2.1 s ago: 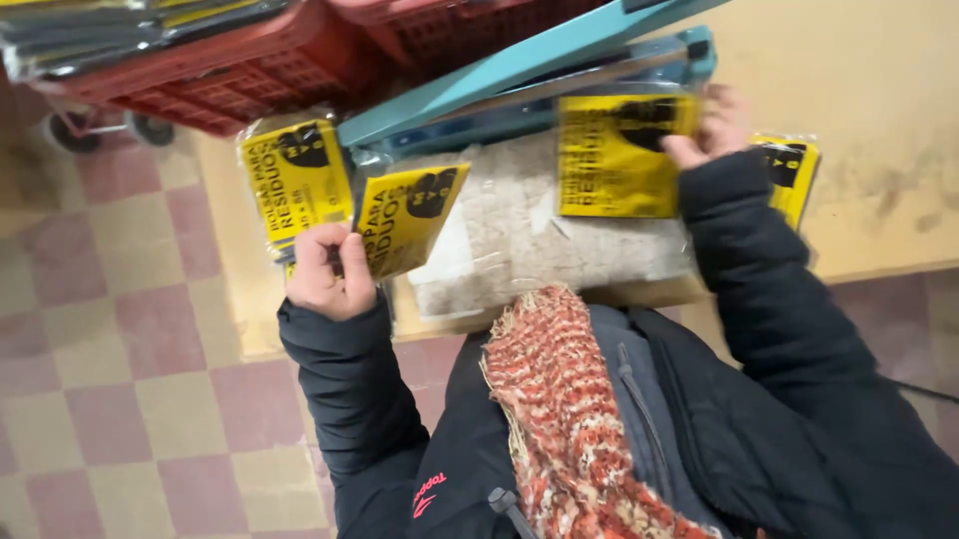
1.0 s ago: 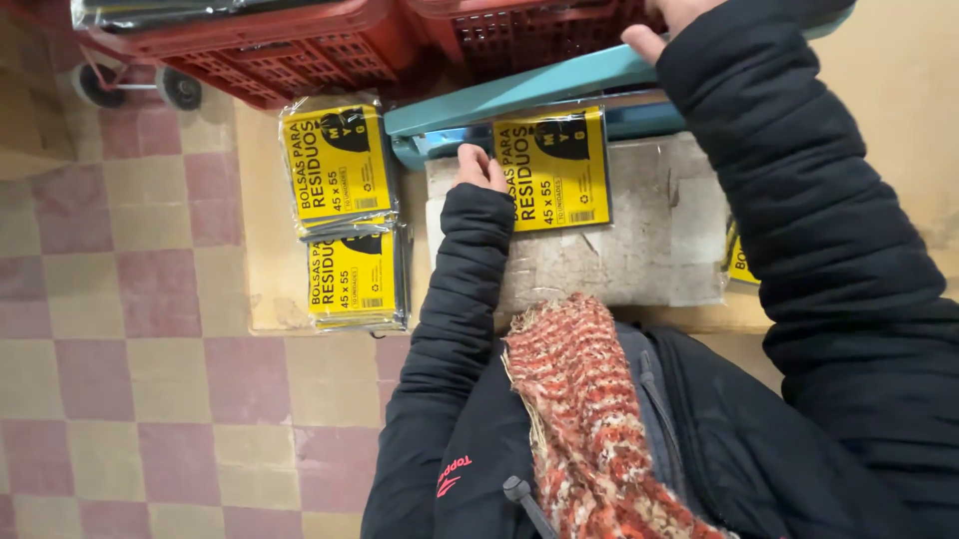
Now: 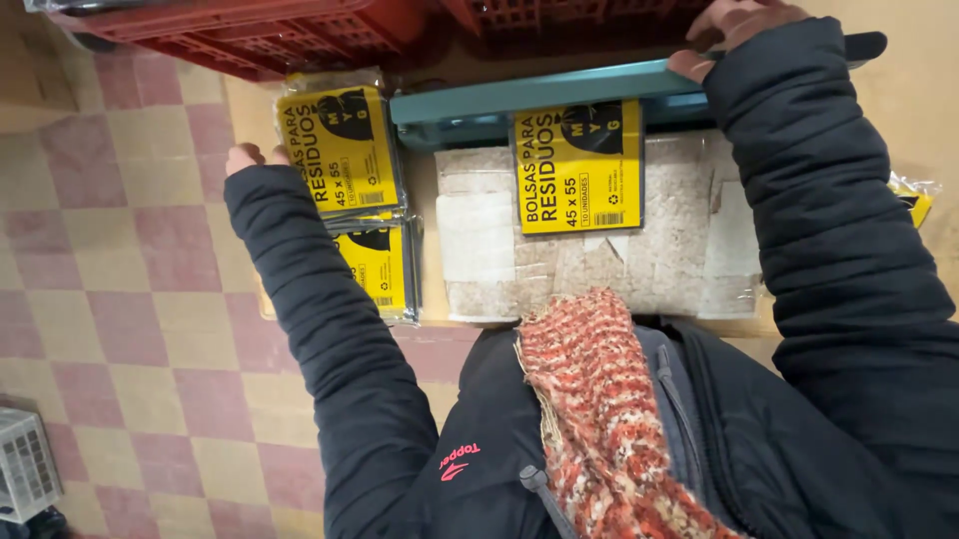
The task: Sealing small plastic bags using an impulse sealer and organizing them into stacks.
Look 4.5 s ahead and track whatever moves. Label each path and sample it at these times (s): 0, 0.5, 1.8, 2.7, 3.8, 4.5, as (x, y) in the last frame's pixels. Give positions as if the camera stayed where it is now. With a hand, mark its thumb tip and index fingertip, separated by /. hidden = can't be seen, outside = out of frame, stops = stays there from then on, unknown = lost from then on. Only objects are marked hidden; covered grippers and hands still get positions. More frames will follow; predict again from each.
teal impulse sealer: (587, 94) (591, 90) (624, 78) (603, 96) (592, 109) (598, 102)
yellow trash bag packet: (578, 166) (578, 166) (789, 213) (783, 287) stops
yellow trash bag packet: (339, 150) (342, 148) (496, 193) (585, 175) (590, 181) (590, 181)
left hand: (276, 146)/(251, 147) (294, 145)/(282, 151) (417, 195)/(414, 194) (523, 169)/(512, 171) (466, 163)/(454, 165) (281, 146)/(276, 155)
right hand: (677, 59)/(706, 34) (677, 49)/(702, 29) (843, 206)/(892, 180) (687, 20)/outside (700, 68)/(719, 56) (702, 65)/(715, 43)

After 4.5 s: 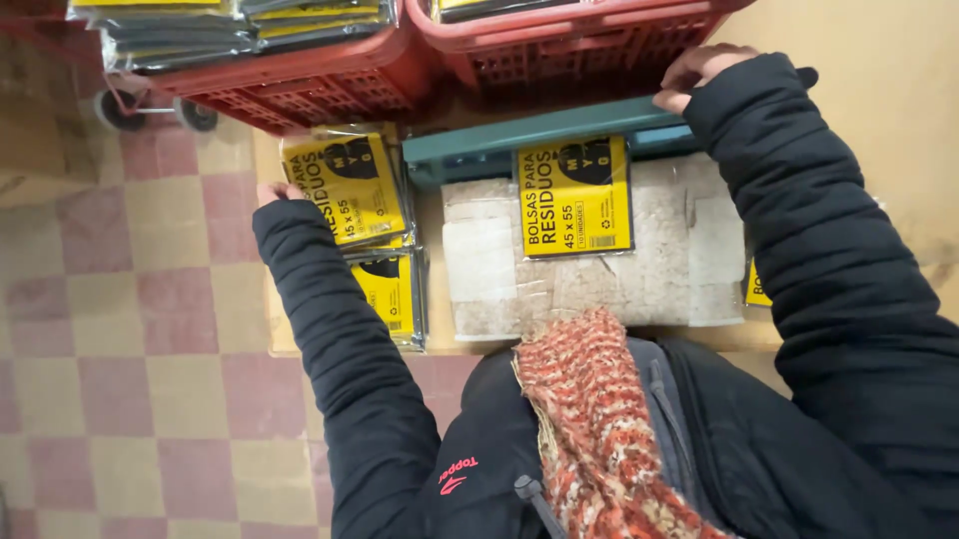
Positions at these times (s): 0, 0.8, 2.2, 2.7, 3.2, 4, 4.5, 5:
teal impulse sealer: (577, 132) (593, 117) (593, 117) (593, 117) (593, 117) (593, 117) (589, 137) (596, 137)
yellow trash bag packet: (575, 195) (571, 203) (848, 251) stops
yellow trash bag packet: (345, 189) (413, 221) (590, 231) (594, 233) (594, 207) (581, 198) (576, 201) (585, 215)
left hand: (292, 183)/(286, 191) (346, 228)/(340, 239) (587, 250)/(579, 215) (584, 256)/(576, 221) (536, 174)/(518, 164) (518, 168)/(505, 170) (519, 168)/(506, 172) (334, 200)/(305, 210)
right hand: (665, 97)/(674, 79) (603, 192)/(618, 175) (599, 192)/(593, 176) (637, 184)/(640, 168) (632, 141)/(639, 130) (644, 130)/(652, 130) (624, 112)/(638, 96) (635, 114)/(647, 96)

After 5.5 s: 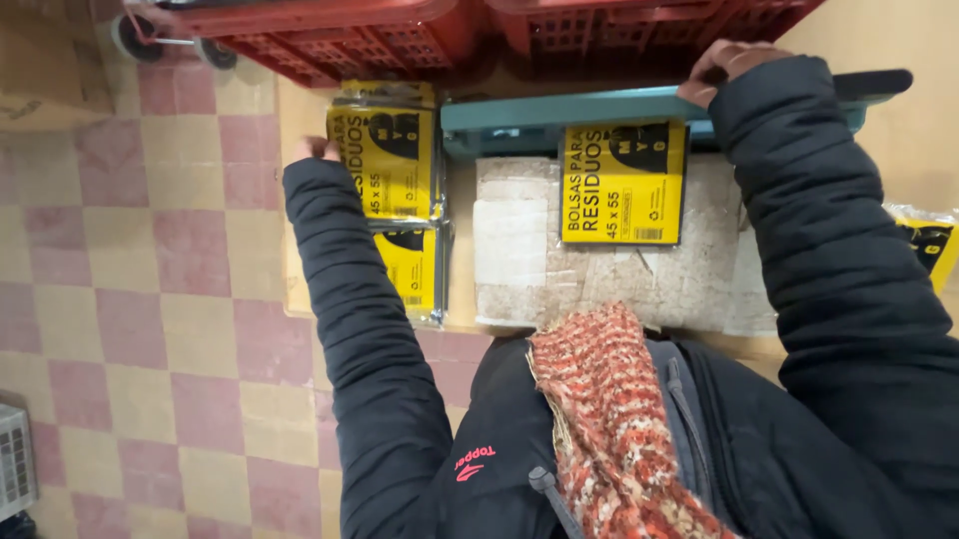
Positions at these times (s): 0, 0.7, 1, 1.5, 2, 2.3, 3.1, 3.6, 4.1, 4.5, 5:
teal impulse sealer: (641, 114) (635, 89) (635, 89) (635, 89) (635, 89) (635, 89) (635, 89) (635, 89) (635, 90) (628, 101) (643, 107)
yellow trash bag packet: (623, 184) (623, 184) (623, 184) (623, 184) (796, 189) (854, 235) (902, 215) stops
yellow trash bag packet: (382, 162) (542, 215) (584, 273) (595, 318) (597, 297) (635, 274) (611, 180) (613, 169) (613, 165) (616, 170) (623, 176)
left hand: (331, 142)/(325, 142) (465, 227)/(457, 214) (506, 266)/(518, 255) (527, 322)/(535, 322) (546, 288)/(552, 284) (568, 249)/(568, 245) (549, 136)/(533, 149) (553, 126)/(536, 137) (548, 136)/(536, 141) (553, 134)/(540, 143) (353, 136)/(332, 135)
right hand: (683, 89)/(700, 72) (615, 193)/(612, 177) (666, 272)/(653, 260) (665, 170)/(688, 153) (856, 181)/(899, 171) (848, 230)/(905, 206) (670, 114)/(682, 111) (667, 108)/(684, 115) (652, 67)/(680, 44) (647, 86)/(662, 68) (658, 89)/(671, 65)

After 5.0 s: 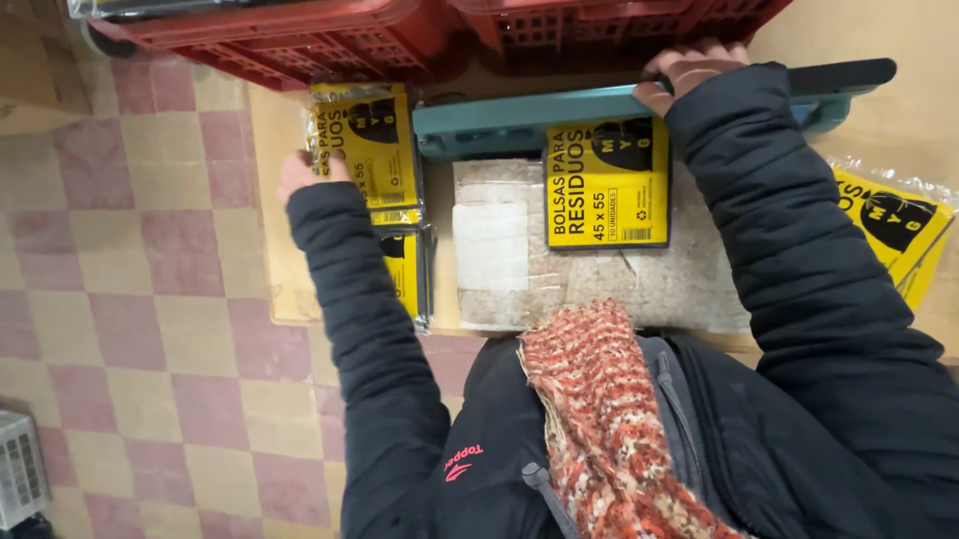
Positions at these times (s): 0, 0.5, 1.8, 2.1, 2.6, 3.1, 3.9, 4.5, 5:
yellow trash bag packet: (607, 183) (607, 183) (610, 176) (826, 223) (882, 271) stops
yellow trash bag packet: (367, 153) (369, 154) (543, 244) (578, 244) (577, 248) (587, 235) (601, 204) (602, 183) (597, 185)
yellow trash bag packet: hidden hidden hidden (600, 194) (576, 189) hidden hidden hidden hidden
left hand: (329, 152)/(307, 151) (321, 150)/(311, 155) (479, 268)/(463, 257) (523, 240)/(511, 209) (529, 230)/(524, 200) (540, 212)/(536, 192) (547, 154)/(537, 162) (539, 142)/(523, 143) (532, 149)/(512, 161)
right hand: (640, 94)/(654, 69) (643, 92)/(655, 75) (643, 178)/(672, 137) (870, 213)/(920, 194) (639, 221)/(643, 215) (644, 172)/(647, 171) (665, 139)/(686, 121) (672, 116)/(692, 98) (619, 87)/(641, 72)

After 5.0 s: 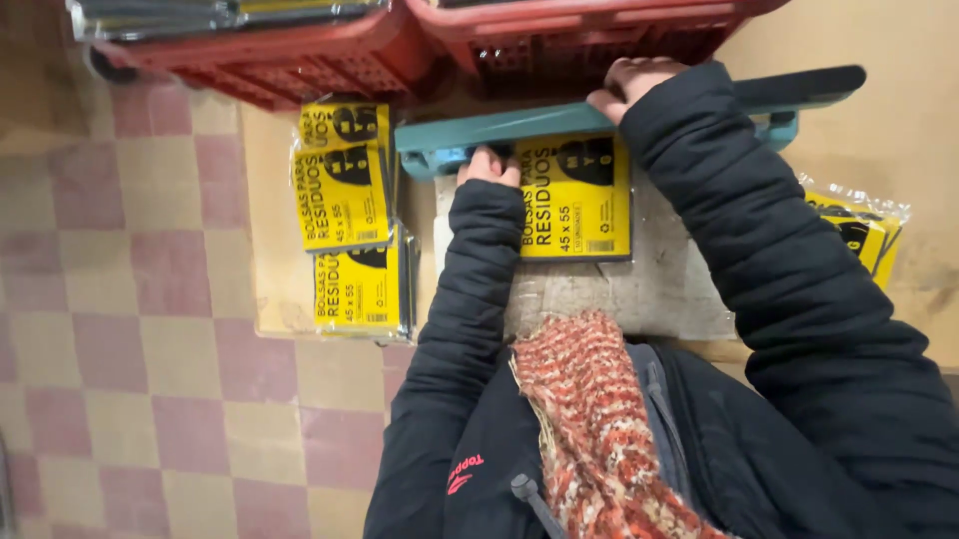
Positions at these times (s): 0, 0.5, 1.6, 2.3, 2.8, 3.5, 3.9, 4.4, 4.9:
teal impulse sealer: (596, 123) (597, 123) (620, 133) (602, 130) stops
yellow trash bag packet: (575, 196) (586, 201) (586, 201) (584, 179) (719, 212) (744, 256) (793, 259) (729, 291) (675, 231)
yellow trash bag packet: hidden hidden hidden hidden (677, 242) (682, 248) (687, 265) (624, 260) (565, 238)
yellow trash bag packet: (342, 196) (342, 196) (346, 185) (546, 282) (508, 196) stops
left hand: (513, 162)/(494, 173) (404, 153)/(388, 167) (297, 191)/(294, 194) (493, 261)/(485, 258) (698, 324)/(683, 212) (642, 255)/(662, 234) (650, 237)/(658, 222) (603, 212)/(594, 191) (532, 227)/(516, 197)
right hand: (592, 102)/(613, 89) (605, 103)/(625, 79) (626, 109)/(640, 96) (620, 175)/(644, 165) (691, 270)/(693, 261) (783, 259)/(777, 237) (852, 265)/(839, 245) (757, 262)/(745, 249) (682, 191)/(684, 159)

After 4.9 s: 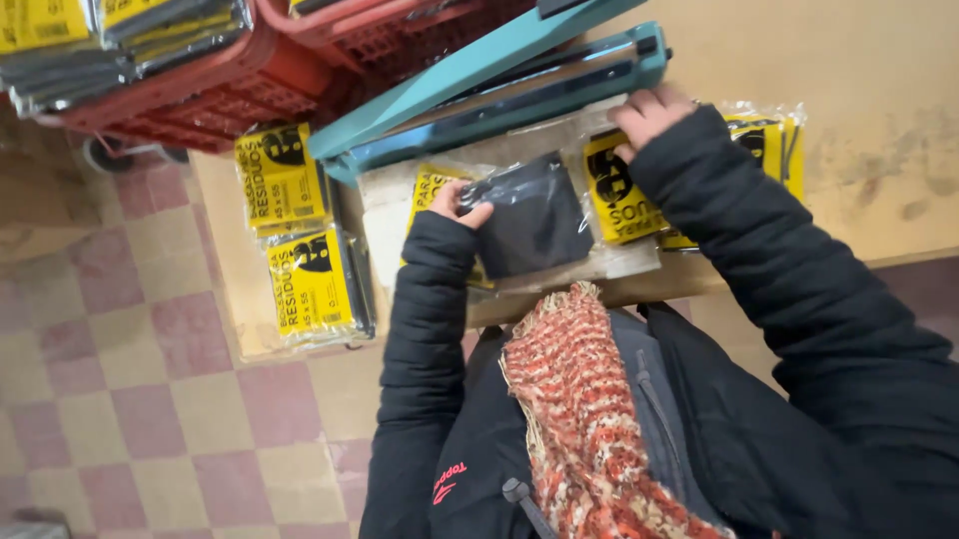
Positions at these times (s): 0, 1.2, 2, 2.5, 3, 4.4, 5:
yellow trash bag packet: (626, 187) (659, 165) (660, 159) (662, 163) (662, 165) (677, 190) (677, 230)
yellow trash bag packet: (527, 217) (519, 199) (549, 246) (545, 253) (540, 256) (505, 232) (488, 231)
left hand: (491, 212)/(473, 187) (473, 185)/(449, 162) (582, 201)/(576, 179) (578, 201)/(564, 196) (572, 207)/(558, 203) (515, 227)/(510, 229) (613, 182)/(615, 173)
right hand: (623, 145)/(617, 114) (607, 219)/(591, 171) (600, 209)/(592, 161) (602, 215)/(593, 164) (604, 217)/(593, 165) (672, 156)/(680, 116) (718, 191)/(709, 154)

